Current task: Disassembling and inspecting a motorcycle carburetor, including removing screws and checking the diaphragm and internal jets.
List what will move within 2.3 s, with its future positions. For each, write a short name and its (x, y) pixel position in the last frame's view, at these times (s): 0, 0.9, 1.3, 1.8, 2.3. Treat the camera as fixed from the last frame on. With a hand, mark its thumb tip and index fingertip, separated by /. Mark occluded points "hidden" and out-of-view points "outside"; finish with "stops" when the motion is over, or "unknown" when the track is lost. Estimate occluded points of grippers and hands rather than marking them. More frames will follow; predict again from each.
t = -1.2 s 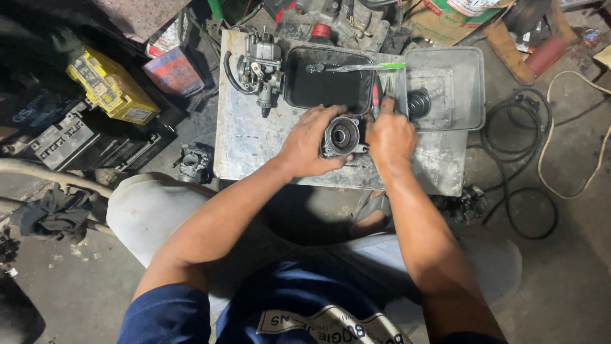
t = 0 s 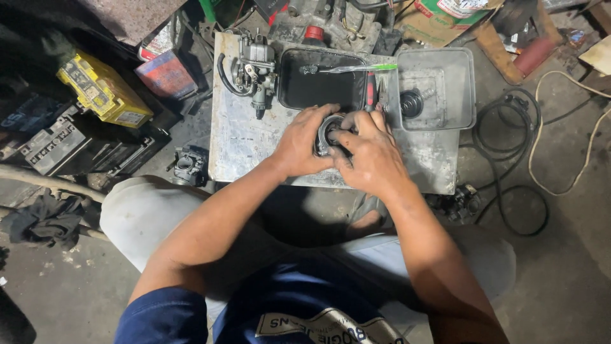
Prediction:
black rubber diaphragm with slide: (333, 134) (336, 133) (337, 132) (339, 130) (363, 117)
right hand: (333, 152)/(335, 138) (325, 153)/(330, 141) (325, 154)/(331, 140) (326, 155)/(337, 137) (341, 136)/(350, 125)

